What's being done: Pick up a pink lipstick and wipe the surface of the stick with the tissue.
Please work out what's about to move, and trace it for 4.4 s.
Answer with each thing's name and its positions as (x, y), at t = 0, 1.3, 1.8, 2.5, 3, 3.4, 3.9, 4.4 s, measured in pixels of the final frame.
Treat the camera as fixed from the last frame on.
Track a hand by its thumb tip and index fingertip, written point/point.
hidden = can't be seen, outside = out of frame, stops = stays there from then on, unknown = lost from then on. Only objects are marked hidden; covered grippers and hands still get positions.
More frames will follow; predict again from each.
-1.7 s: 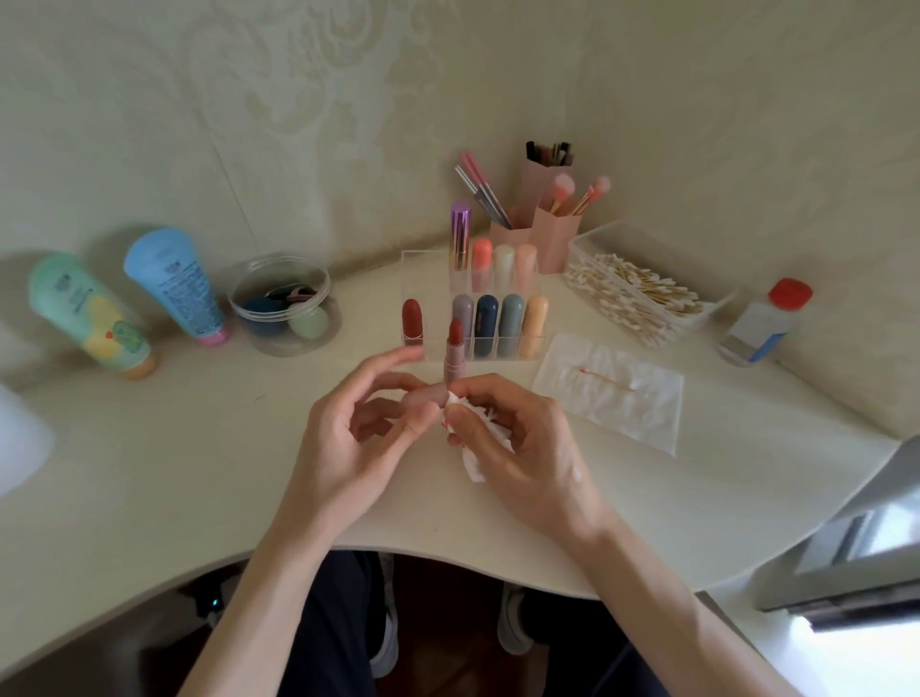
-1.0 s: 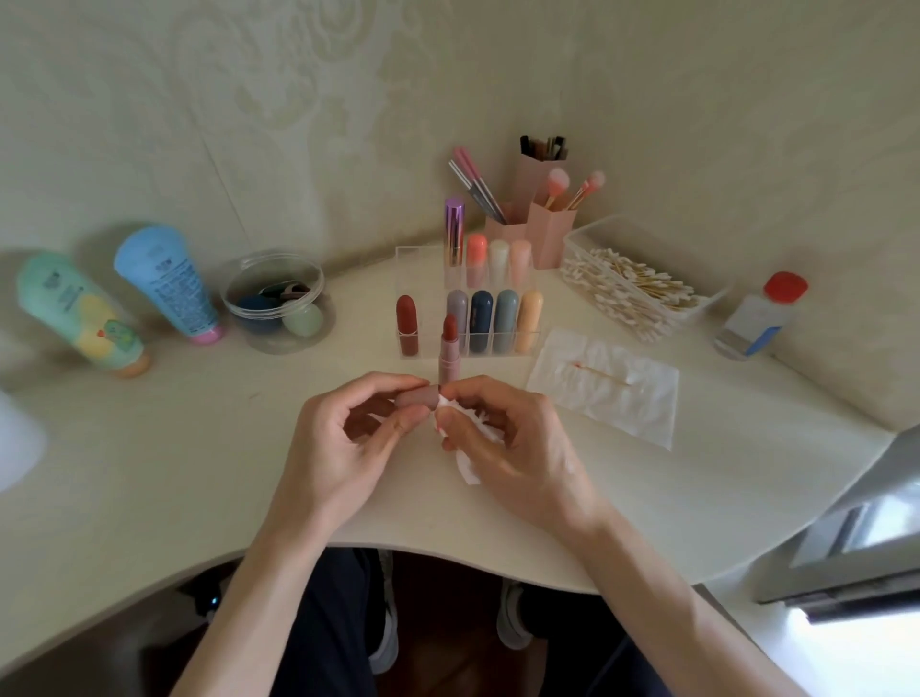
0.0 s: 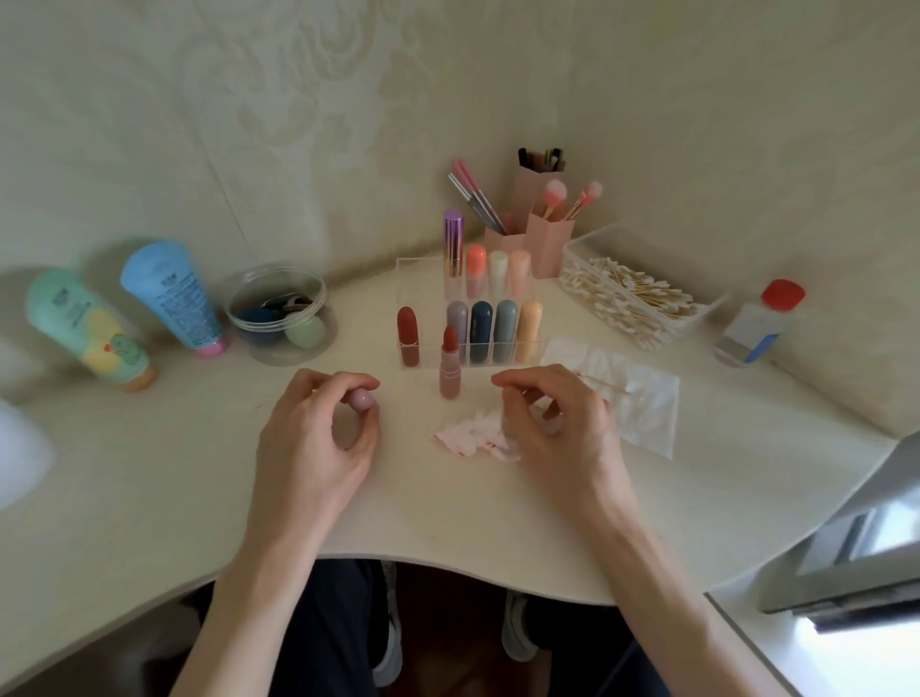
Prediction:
pink lipstick: (450, 365) (473, 350) (464, 346) (458, 361) (450, 365) stops
stained cotton swab: (607, 384) (597, 375) (520, 368) (475, 381) (477, 384) (482, 382) (481, 385) (477, 388)
left hand: (368, 406)/(376, 387) (497, 372)/(485, 372) (468, 392)/(480, 387) (451, 397)/(470, 403) (446, 394)/(467, 372) (459, 410)/(461, 384) (449, 395)/(468, 367) (456, 401)/(454, 376)
right hand: (516, 398)/(498, 385) (609, 386)/(607, 374) (527, 373)/(521, 370) (483, 382)/(467, 372) (486, 383)/(467, 373) stops

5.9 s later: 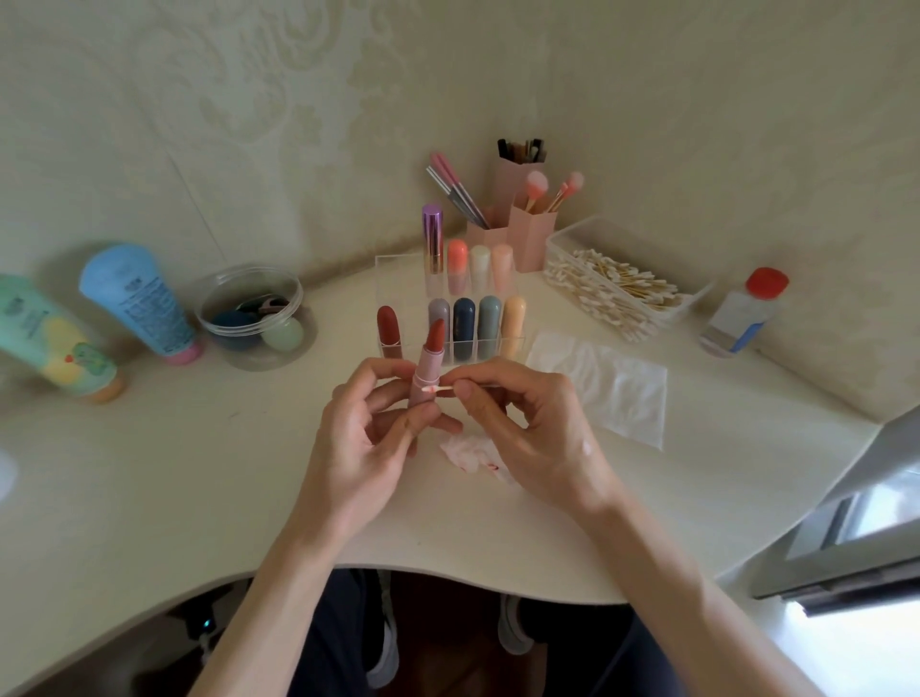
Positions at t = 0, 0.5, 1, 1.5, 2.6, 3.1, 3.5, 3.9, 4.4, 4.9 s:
pink lipstick: (428, 368) (428, 372) (436, 365) (430, 373) (439, 353) stops
pink lipstick cap: (339, 391) (339, 391) (339, 391) (339, 391) (339, 391) (339, 391) (339, 391) (339, 391) (400, 394) (411, 399)
stained cotton swab: (454, 388) (453, 391) (460, 385) (459, 390) (527, 348) (524, 348) (524, 347) (508, 357) (462, 385) (453, 390)
left hand: (434, 402)/(423, 380) (438, 404)/(440, 383) (435, 399)/(449, 378) (436, 403)/(454, 394) (452, 378)/(442, 362) (451, 384)/(430, 357) (445, 389)/(420, 354) (370, 418)/(339, 384) (406, 408)/(402, 392) (415, 408)/(419, 397)
right hand: (467, 388)/(448, 383) (466, 390)/(447, 383) (471, 386)/(455, 381) (472, 391)/(453, 385) (539, 349)/(522, 346) (535, 348)/(519, 347) (537, 349)/(520, 345) (521, 358)/(503, 356) (483, 383)/(467, 380) (471, 388)/(459, 380)

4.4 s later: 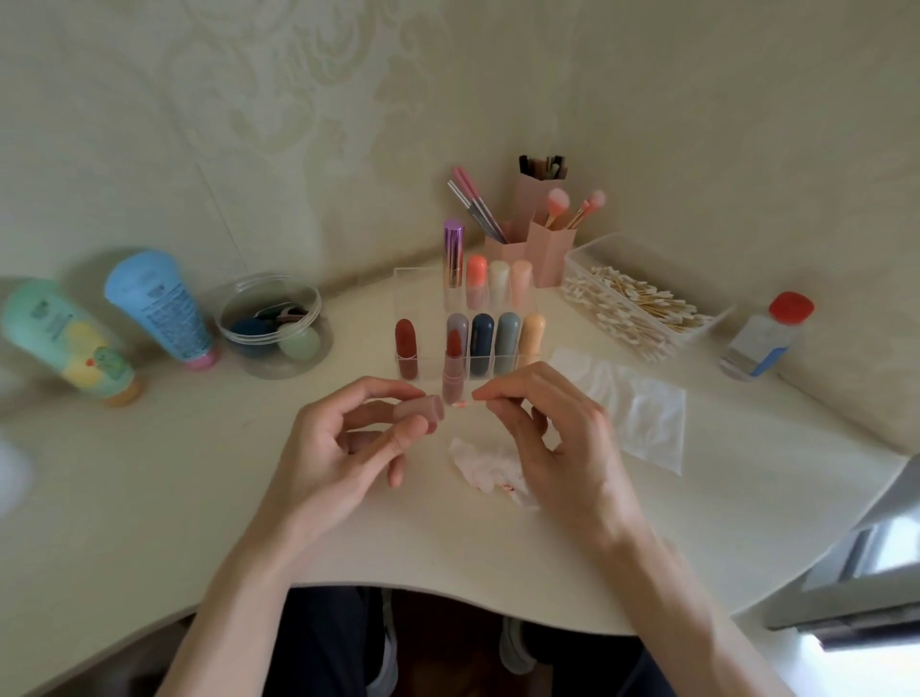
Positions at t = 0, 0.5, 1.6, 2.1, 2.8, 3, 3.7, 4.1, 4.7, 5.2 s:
pink lipstick: (453, 371) (453, 371) (453, 371) (453, 371) (453, 371) (453, 371) (453, 371) (453, 371) (436, 398) (467, 365)
pink lipstick cap: (420, 411) (431, 417) (424, 416) (429, 424) (416, 416) (421, 413) (473, 393) (438, 411) (333, 386) (359, 411)
stained cotton swab: (480, 402) (471, 407) (461, 426) (462, 414) (450, 428) (459, 425) (621, 397) stops
left hand: (423, 424)/(419, 407) (432, 424)/(436, 413) (425, 429)/(427, 412) (431, 434)/(433, 417) (420, 429)/(419, 408) (426, 428)/(419, 406) (471, 418)/(465, 373) (444, 428)/(456, 402) (349, 395)/(352, 377) (407, 408)/(407, 388)
right hand: (502, 401)/(485, 397) (489, 405)/(477, 397) (501, 421)/(472, 416) (511, 418)/(480, 403) (475, 417)/(472, 426) (485, 415)/(478, 426) (614, 396)/(618, 394) (535, 381)/(536, 367) (430, 421)/(450, 412) (466, 405)/(470, 375)

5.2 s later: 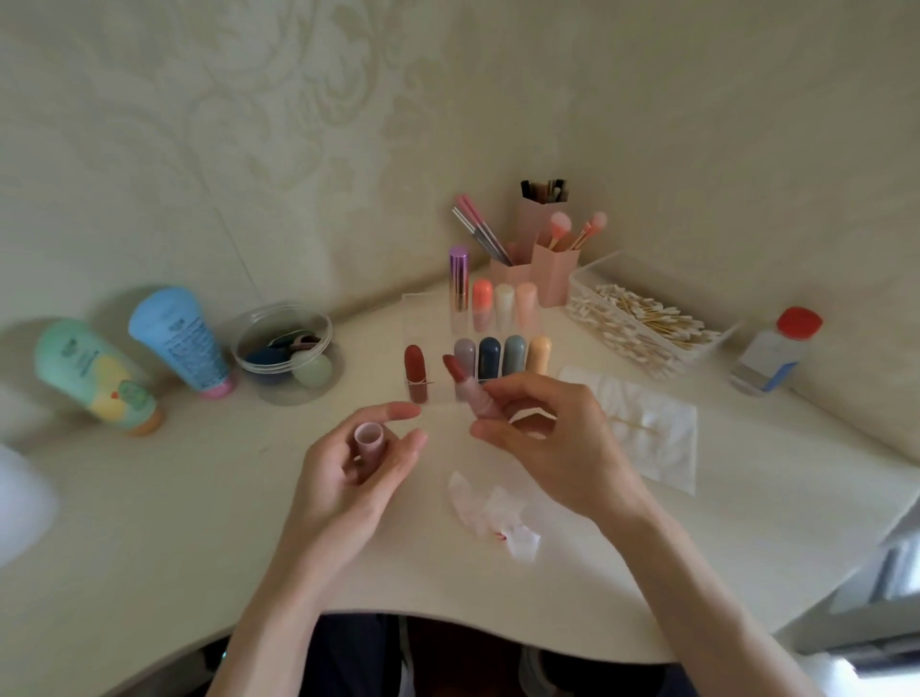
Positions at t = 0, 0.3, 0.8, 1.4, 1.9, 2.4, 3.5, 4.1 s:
pink lipstick: (473, 392) (451, 417) (434, 432) (434, 435) (435, 437) (439, 441) (477, 417) (471, 430)
pink lipstick cap: (369, 440) (387, 440) (372, 446) (374, 454) (363, 451) (364, 451) (411, 415) (429, 424)
left hand: (417, 434)/(416, 413) (435, 420)/(443, 397) (438, 431)/(439, 424) (442, 439)/(444, 431) (426, 431)/(433, 421) (441, 436)/(437, 431) (421, 427)/(425, 414) (443, 436)/(442, 414)
right hand: (475, 429)/(478, 399) (459, 452)/(445, 420) (455, 438)/(434, 450) (451, 462)/(433, 451) (444, 462)/(440, 447) (439, 468)/(449, 445) (483, 434)/(480, 402) (473, 440)/(470, 407)

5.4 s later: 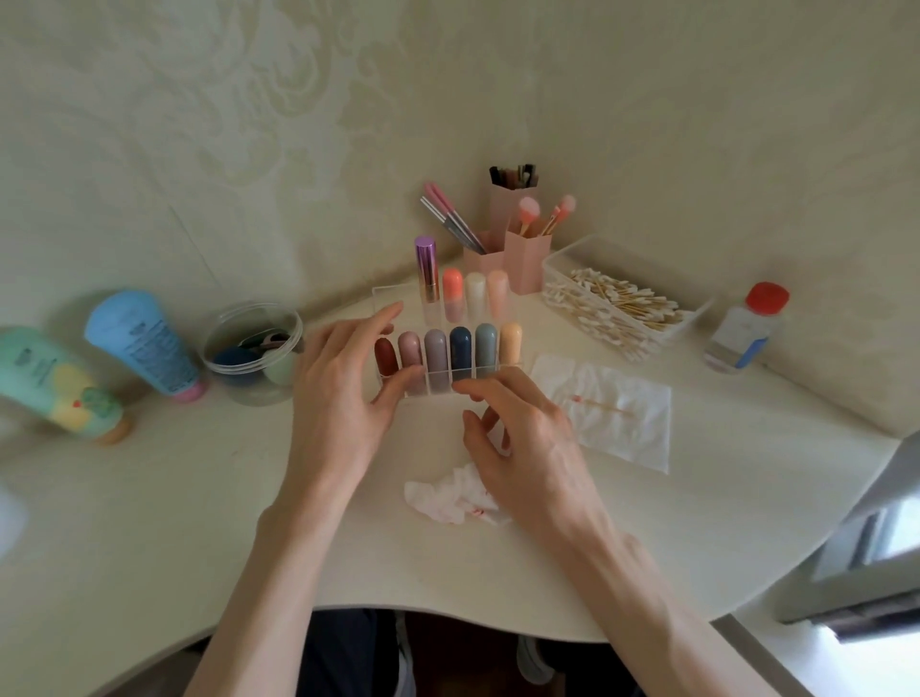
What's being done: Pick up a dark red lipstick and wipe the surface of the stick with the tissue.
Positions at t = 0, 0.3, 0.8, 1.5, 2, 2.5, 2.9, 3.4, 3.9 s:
dark red lipstick: (391, 379) (388, 366) (432, 428) (448, 408) (451, 404) (451, 406) (436, 411) (421, 415) (427, 418)
dark red lipstick cap: (385, 355) (376, 339) (385, 418) (336, 432) (318, 437) (318, 422) stops
left hand: (413, 366)/(393, 313) (378, 340)/(372, 310) (384, 425)/(373, 409) (351, 444)/(348, 413) (335, 445)/(333, 431) (340, 440)/(304, 374) (422, 417)/(420, 399) (414, 414)/(415, 400) (415, 408)/(422, 400)
right hand: (475, 418)/(459, 387) (473, 411)/(461, 389) (419, 445)/(421, 409) (454, 423)/(446, 399) (457, 420)/(449, 396) (456, 421)/(446, 392) (444, 429)/(447, 402) (440, 425)/(425, 422) (429, 440)/(437, 420)

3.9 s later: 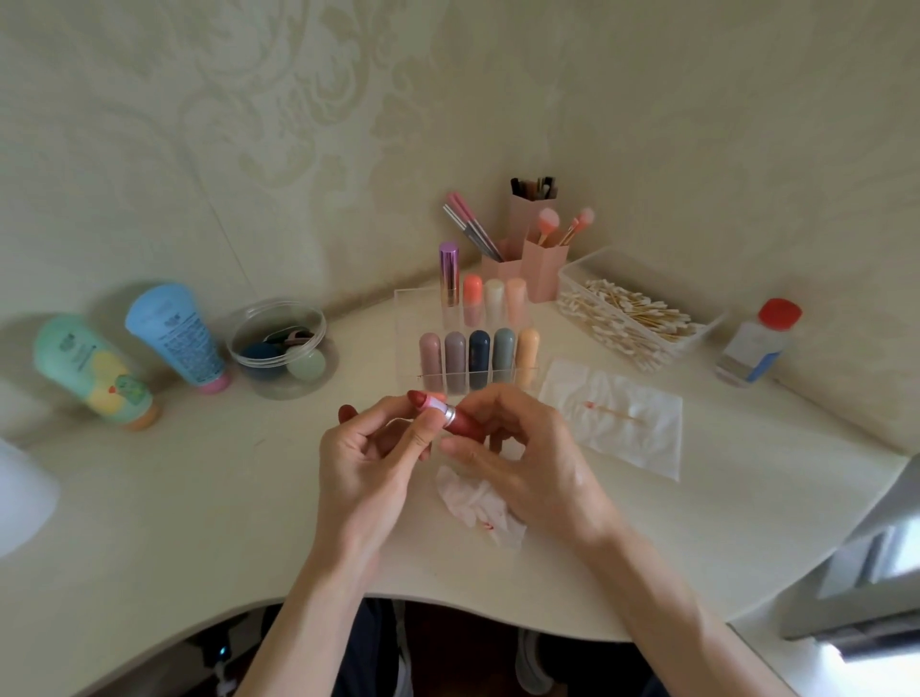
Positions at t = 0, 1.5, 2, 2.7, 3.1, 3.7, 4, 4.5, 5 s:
crumpled white tissue: (480, 504) (471, 469) (471, 434) (473, 425) (481, 429) (468, 421) (463, 431) (474, 416) (481, 406)
dark red lipstick: (448, 415) (404, 397) (419, 402) (420, 403) (420, 402) (434, 407) (447, 421) (459, 411) (467, 404)
left hand: (437, 405)/(443, 398) (400, 401)/(423, 416) (422, 411)/(434, 414) (422, 408)/(438, 420) (423, 409)/(436, 424) (419, 415)/(433, 432) (429, 421)/(443, 453) (435, 428)/(458, 432) (458, 447)/(455, 431)
right hand: (448, 437)/(455, 419) (480, 483)/(468, 463) (487, 438)/(475, 437) (480, 440)/(483, 455) (469, 441)/(478, 448) (479, 394)/(438, 427) (458, 434)/(437, 425) (459, 418)/(452, 421) (470, 406)/(462, 421)

